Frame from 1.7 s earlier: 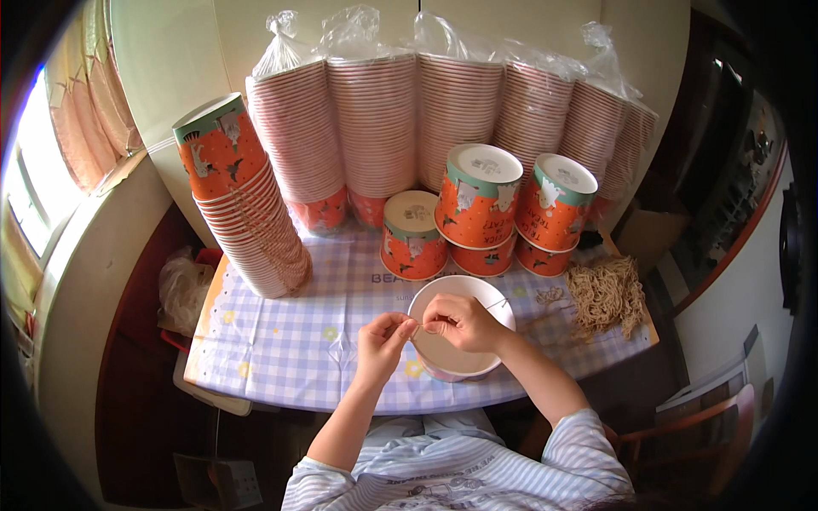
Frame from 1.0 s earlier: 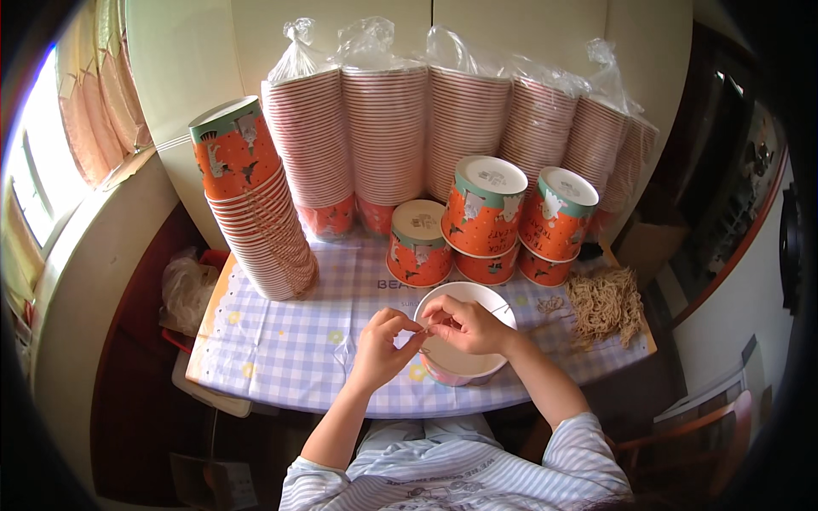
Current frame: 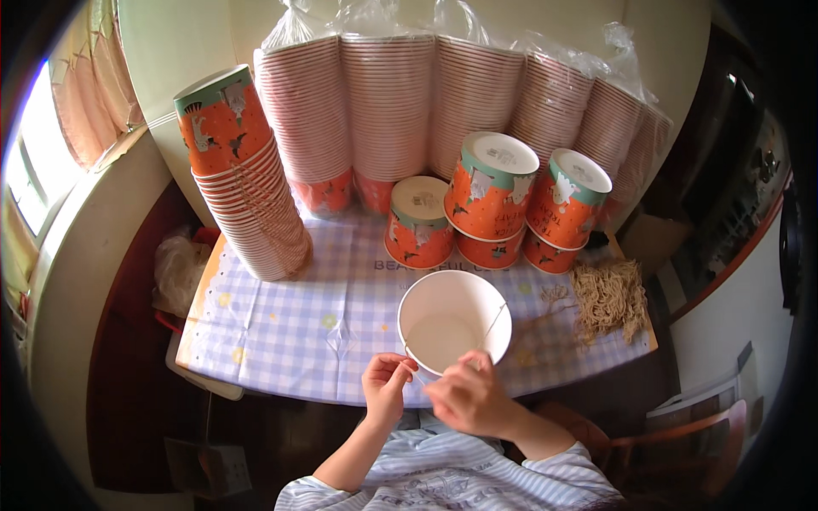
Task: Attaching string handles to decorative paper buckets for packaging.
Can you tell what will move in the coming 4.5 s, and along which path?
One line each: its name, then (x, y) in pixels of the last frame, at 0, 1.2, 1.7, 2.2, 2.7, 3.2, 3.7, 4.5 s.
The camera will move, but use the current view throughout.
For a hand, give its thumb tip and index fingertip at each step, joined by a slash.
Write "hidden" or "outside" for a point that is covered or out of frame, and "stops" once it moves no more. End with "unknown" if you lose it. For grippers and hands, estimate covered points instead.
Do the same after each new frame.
piece of twine: (428, 373) (488, 329) stops
left hand: (406, 362)/(404, 360) (434, 374)/(431, 373) (432, 371)/(425, 369) (424, 373)/(423, 368) (432, 370)/(424, 369) (423, 370)/(422, 366) (424, 363)/(421, 362) (418, 343)/(415, 343)
right hand: (438, 396)/(429, 388) (441, 388)/(444, 387) (439, 385)/(440, 383) (440, 381)/(437, 376) (439, 382)/(442, 385) (439, 379)/(435, 374) (442, 383)/(436, 379) (446, 388)/(439, 383)

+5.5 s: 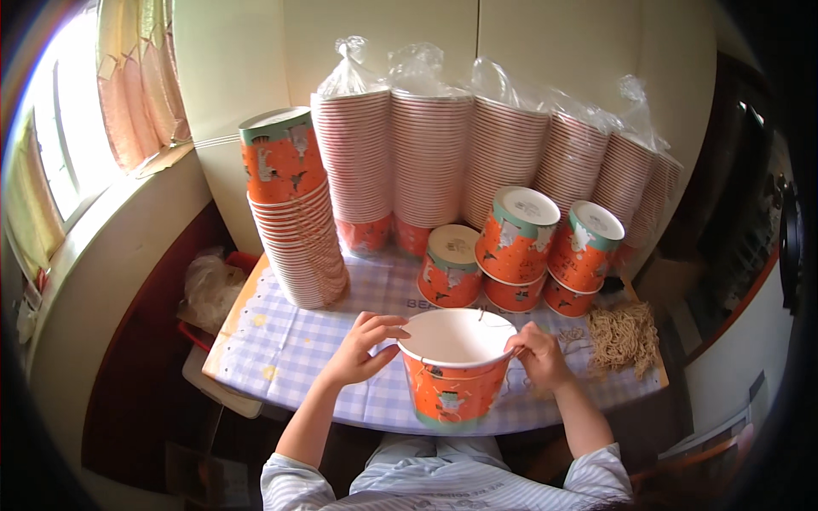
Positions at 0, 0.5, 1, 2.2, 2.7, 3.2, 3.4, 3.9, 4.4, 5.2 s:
orange paper bucket with green band: (456, 365) (324, 208) (276, 107) (282, 150) (282, 158) (282, 165) stops
orange paper bucket with green band: (518, 235) (518, 235) (518, 235) (518, 235) (518, 235) (518, 235) (518, 235) (518, 235) (518, 235) (473, 274)
orange paper bucket with green band: (450, 266) (450, 266) (450, 266) (450, 266) (450, 266) (450, 266) (450, 266) (450, 266) (459, 267) (410, 299)
left hand: (394, 349)/(406, 338) (252, 222)/(263, 213) (235, 139)/(241, 142) (248, 187)/(251, 182) (251, 194)/(254, 193) (252, 202)/(254, 198) (251, 205)/(254, 202) (310, 261)/(303, 246) (462, 273)/(464, 247) (418, 264)/(428, 264)
right hand: (507, 349)/(507, 347) (375, 156)/(368, 175) (292, 122)/(310, 91) (300, 178)/(312, 167) (310, 198)/(325, 193) (313, 203)/(328, 197) (312, 207)/(325, 195) (394, 347)/(394, 332) (482, 381)/(481, 374) (487, 380)/(499, 361)

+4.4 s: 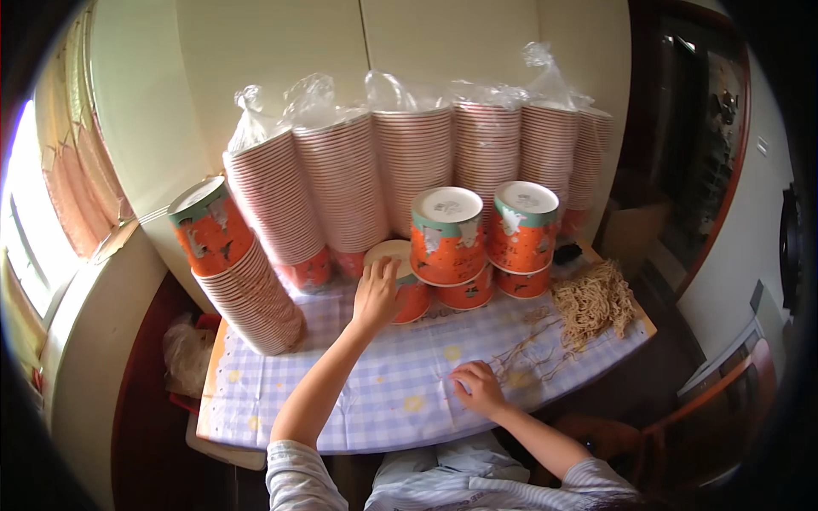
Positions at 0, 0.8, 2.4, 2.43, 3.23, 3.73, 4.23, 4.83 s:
orange paper bucket with green band: (447, 236) (411, 286) (378, 334) (377, 336) (377, 329) (381, 331) stops
orange paper bucket with green band: (399, 281) (363, 321) (393, 267) stops
left hand: (402, 286)/(397, 261) (355, 289)/(365, 287) (363, 371)/(361, 347) (363, 370)/(359, 344) (403, 376)/(396, 366) (410, 382)/(404, 371) stops
right hand: (454, 384)/(451, 377) (458, 382)/(465, 361) (409, 376)/(400, 366) (406, 382)/(396, 373) (409, 378)/(400, 357) (413, 368)/(413, 359) (418, 362)/(420, 354) (450, 321)/(449, 321)

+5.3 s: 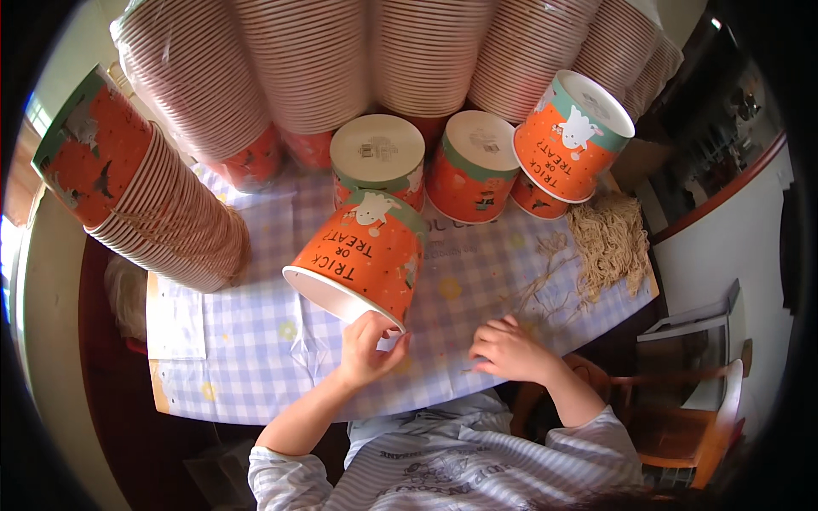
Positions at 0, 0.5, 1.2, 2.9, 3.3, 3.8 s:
piece of twine: (527, 301) (520, 307) (489, 316) (455, 280) (421, 266) (285, 281)
left hand: (406, 331)/(398, 327) (398, 330)/(390, 321) (397, 327)/(388, 321) (360, 338)/(353, 338) (192, 320)/(200, 318) (179, 309)/(183, 301)
right hand: (476, 369)/(478, 358) (444, 351)/(449, 341) (439, 351)/(440, 344) (530, 175)/(531, 168) (613, 162)/(616, 158) (633, 174)/(638, 171)

